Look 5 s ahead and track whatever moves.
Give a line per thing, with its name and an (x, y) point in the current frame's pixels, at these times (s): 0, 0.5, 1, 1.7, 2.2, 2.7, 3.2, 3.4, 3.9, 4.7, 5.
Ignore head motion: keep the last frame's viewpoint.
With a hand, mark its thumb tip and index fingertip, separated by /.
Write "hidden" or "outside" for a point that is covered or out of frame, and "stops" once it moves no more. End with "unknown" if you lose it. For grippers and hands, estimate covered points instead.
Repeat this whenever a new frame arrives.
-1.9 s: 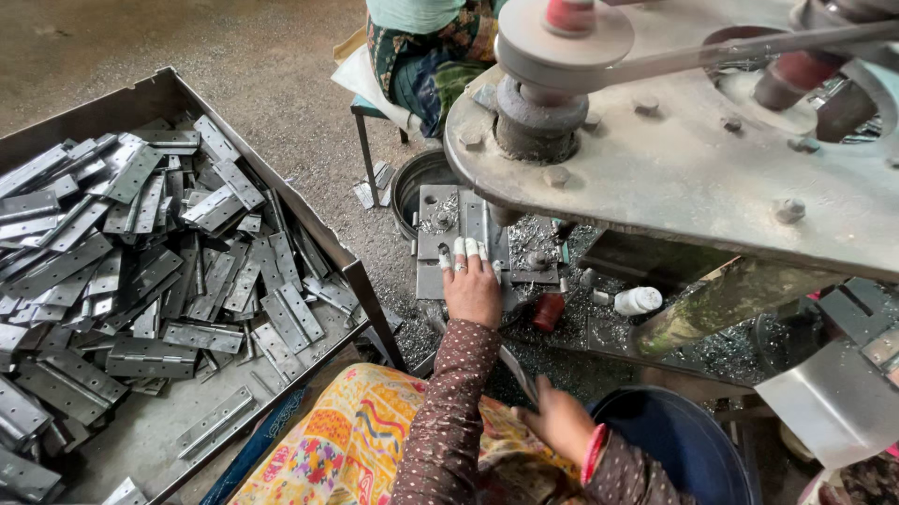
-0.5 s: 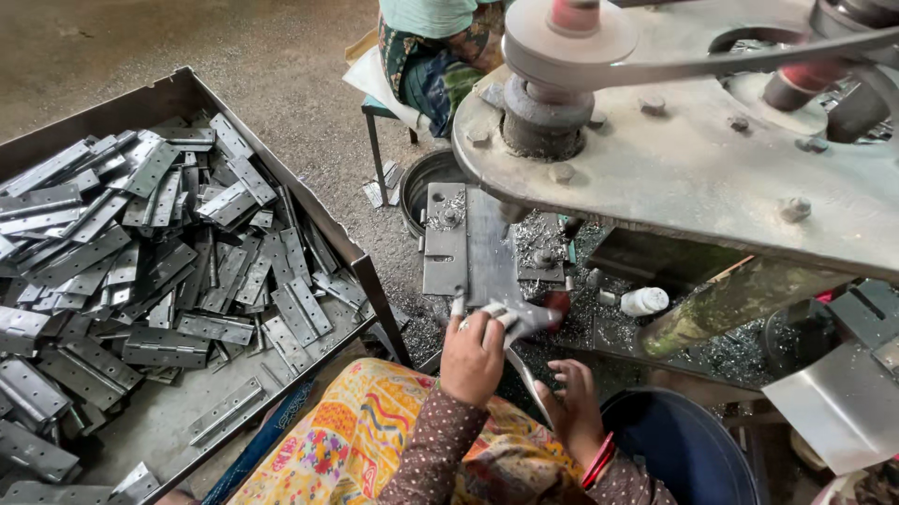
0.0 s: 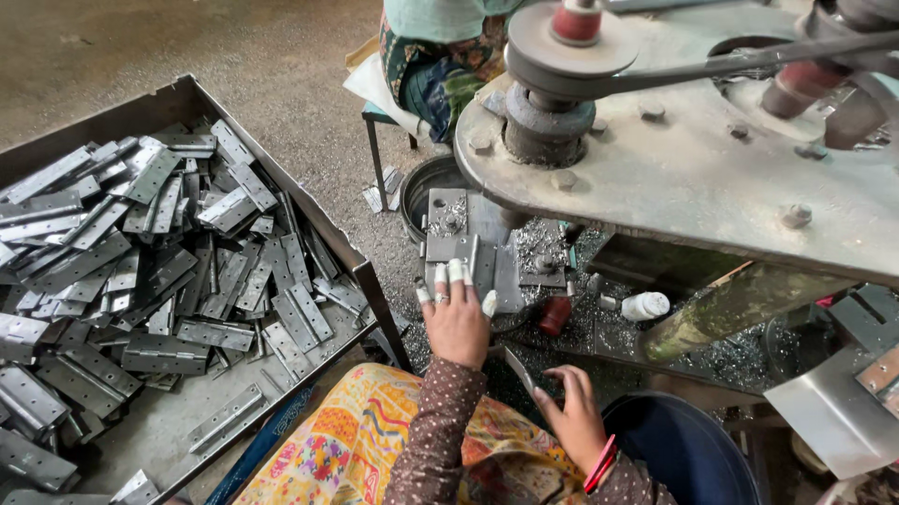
steel hinge: (473, 269) (487, 277) (487, 280) (486, 269) (492, 272) (487, 252) (487, 237) (491, 236) (486, 225) stops
steel hinge: (303, 317) (303, 317) (303, 317) (303, 317) (303, 317) (303, 317) (303, 317) (303, 317) (303, 317) (271, 329) (287, 320)
bent metal lever handle: (523, 375) (525, 384) (526, 382) (517, 395) (521, 402) (522, 399) (519, 398) (526, 393) (526, 395) (558, 390) (545, 383)
left hand: (482, 306)/(461, 279) (501, 313)/(485, 299) (502, 315)/(485, 300) (493, 310)/(482, 291) (490, 314)/(483, 296) (488, 297)/(480, 282) (491, 281)/(484, 269) (489, 286)/(484, 266) (491, 270)/(486, 260) (288, 331)/(271, 320) (284, 323)/(248, 318)
right hand: (538, 394)/(552, 374) (519, 418)/(533, 379) (515, 416)/(535, 381) (514, 420)/(531, 393) (516, 428)/(536, 399) (517, 425)/(535, 399) (517, 425)/(537, 393) (528, 431)/(548, 397) (522, 425)/(542, 398) (562, 411)/(572, 383) (553, 412)/(561, 383)

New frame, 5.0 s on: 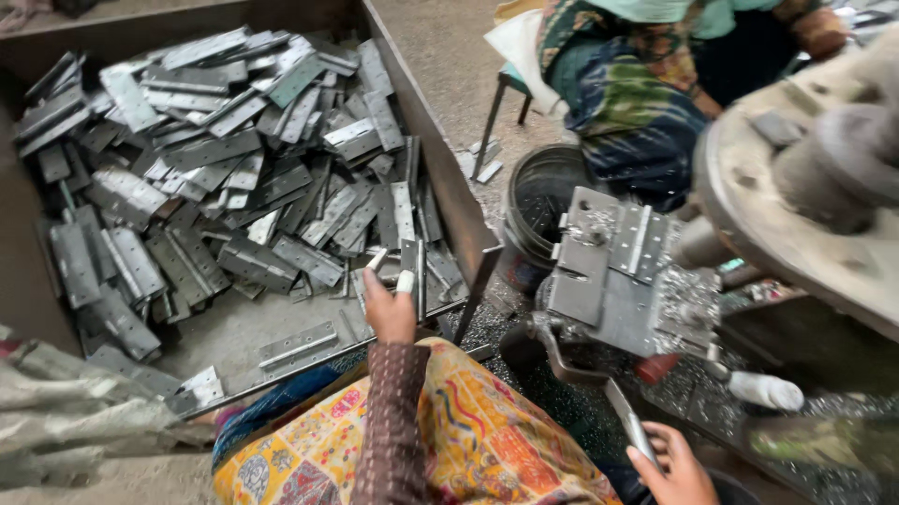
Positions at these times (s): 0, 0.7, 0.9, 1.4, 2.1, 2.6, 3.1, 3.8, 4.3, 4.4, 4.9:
steel hinge: (413, 274) (651, 318) (645, 299) (648, 287) (649, 255) (647, 241) (639, 263) (610, 301) (639, 289) (635, 291) (642, 263)
bent metal lever handle: (628, 418) (630, 418) (622, 410) (609, 402) (604, 408) (607, 406) (624, 418) (637, 425) (624, 404) (611, 417) (617, 399)
left hand: (401, 272)/(369, 256) (655, 357)/(627, 315) (637, 330)/(620, 312) (632, 319)/(620, 298) (628, 292)/(625, 274) (626, 274)/(621, 264) (618, 314)/(613, 300) (629, 316)/(627, 294) (628, 325)/(622, 299) (626, 325)/(619, 298) (629, 301)/(624, 275)
right hand: (629, 451)/(644, 424) (617, 440)/(644, 411) (613, 440)/(643, 411) (599, 445)/(630, 420) (597, 437)/(622, 423) (612, 432)/(624, 433) (645, 431)/(646, 419) (663, 427)/(658, 414) (642, 430)/(652, 415) (610, 435)/(627, 421) (606, 428)/(628, 425)

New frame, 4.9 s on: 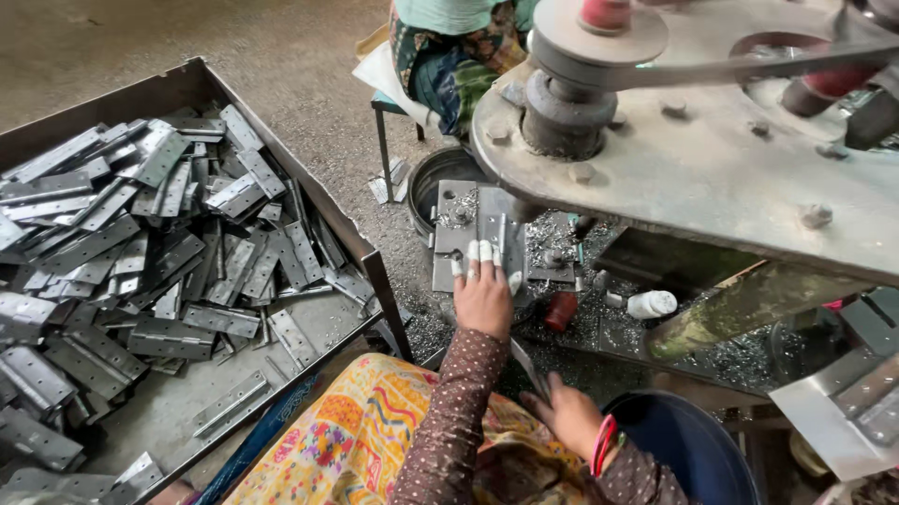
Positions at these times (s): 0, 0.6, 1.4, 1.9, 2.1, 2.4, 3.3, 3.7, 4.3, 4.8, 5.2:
steel hinge: (500, 245) (491, 250) (499, 228) (503, 228) (495, 221) stops
steel hinge: (292, 338) (292, 338) (292, 338) (292, 338) (292, 338) (279, 353) (281, 319) (444, 262) (498, 268) (497, 273) (498, 262)
bent metal lever handle: (534, 373) (525, 386) (525, 389) (534, 395) (542, 388) (551, 390) (542, 388) (530, 384) (528, 377) (524, 379) (521, 386)
left hand: (500, 281)/(491, 260) (494, 287)/(487, 282) (498, 279)/(490, 268) (507, 279)/(503, 272) (456, 312)/(448, 286) (301, 351)/(277, 345) (275, 347)/(250, 325) (441, 276)/(424, 260) (507, 303)/(493, 282) (499, 302)/(489, 287) (498, 304)/(489, 286)
right hand: (530, 403)/(550, 394) (518, 412)/(538, 395) (515, 415)/(535, 390) (526, 426)/(546, 406) (542, 421)/(560, 413) (541, 421)/(560, 407) (538, 419)/(555, 410) (522, 411)/(545, 403) (521, 411)/(542, 397) (519, 411)/(546, 386) (516, 422)/(538, 393)

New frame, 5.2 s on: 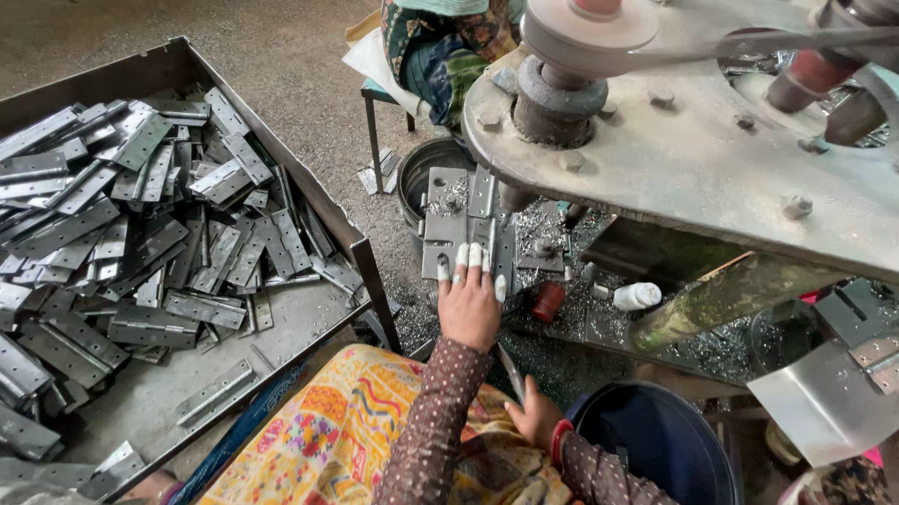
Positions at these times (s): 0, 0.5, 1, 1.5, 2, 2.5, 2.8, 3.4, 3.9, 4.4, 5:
steel hinge: (492, 252) (489, 237) (489, 223) (491, 218) (489, 212) (490, 245) (503, 296) (472, 268) (492, 251) (490, 242) (490, 218)
left hand: (491, 295)/(482, 277) (485, 275)/(478, 258) (488, 270)/(480, 255) (482, 248)/(479, 238) (483, 248)/(478, 236) (487, 298)/(483, 273) (486, 316)/(486, 303) (499, 297)/(466, 282) (491, 287)/(483, 269) (485, 277)/(478, 261) (489, 278)/(483, 262)
right hand: (508, 412)/(530, 383) (507, 407)/(527, 381) (505, 410)/(526, 385) (507, 410)/(532, 382) (507, 407)/(522, 393) (522, 377)/(536, 362) (525, 370)/(537, 355) (516, 399)/(534, 368) (505, 412)/(525, 385) (506, 413)/(526, 388) (508, 418)/(528, 395)

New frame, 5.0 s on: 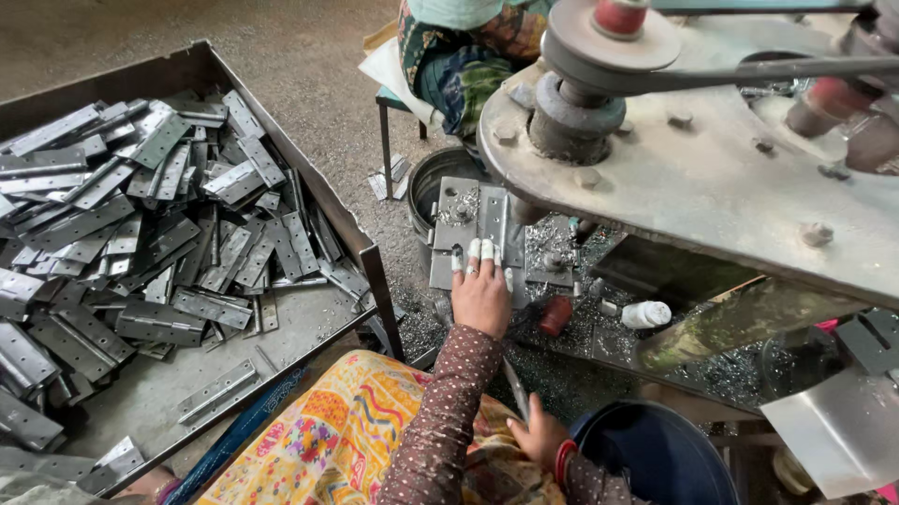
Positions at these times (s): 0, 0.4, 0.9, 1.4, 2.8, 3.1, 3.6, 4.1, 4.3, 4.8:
steel hinge: (299, 243) (299, 243) (299, 243) (302, 256) (497, 264) (496, 264) (495, 249) (498, 235) (495, 219) (491, 219)
bent metal lever handle: (517, 390) (516, 396) (537, 387) (552, 393) (515, 393) (523, 382) (520, 386) (516, 394) (518, 381) (518, 377)
left hand: (499, 285)/(493, 268) (495, 257)/(491, 249) (350, 290)/(324, 283) (308, 283)/(286, 279) (488, 302)/(484, 278) (491, 302)/(484, 280) (492, 288)/(485, 261) (489, 285)/(488, 271) (490, 255)/(486, 247) (486, 261)/(483, 256)
right hand: (512, 426)/(533, 404) (510, 418)/(531, 398) (532, 421)/(547, 402) (528, 404)/(546, 393) (511, 416)/(528, 398) (519, 414)/(542, 392) (518, 415)/(541, 387) (510, 418)/(537, 393) (515, 415)/(540, 392) (510, 413)/(529, 400)

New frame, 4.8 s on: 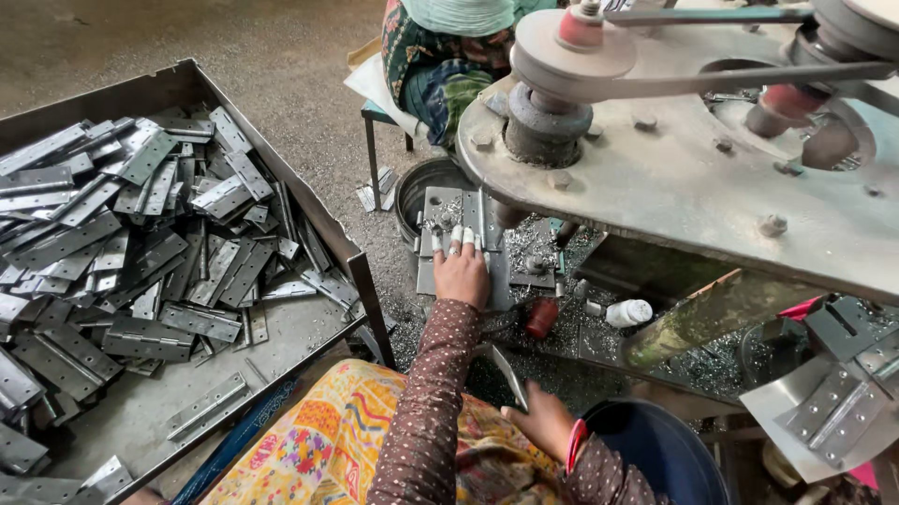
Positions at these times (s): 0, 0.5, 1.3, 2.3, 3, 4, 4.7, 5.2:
steel hinge: (480, 222) (484, 228) (465, 283) (489, 266) (482, 254) (487, 224) stops
bent metal lever handle: (511, 379) (514, 382) (514, 381) (515, 387) (511, 394) (516, 390) (536, 384) hidden
left hand: (476, 263)/(473, 258) (475, 278)/(475, 271) (489, 291)/(481, 269) (485, 299)/(478, 282) (480, 294)/(474, 282) (482, 261)/(479, 252) (313, 315)/(284, 293) (250, 273)/(246, 267)
right hand: (505, 415)/(523, 401) (516, 401)/(534, 385) (523, 389)/(535, 372) (513, 418)/(537, 394) (509, 422)/(527, 403) (513, 419)/(536, 392) (535, 415)/(554, 397) unknown

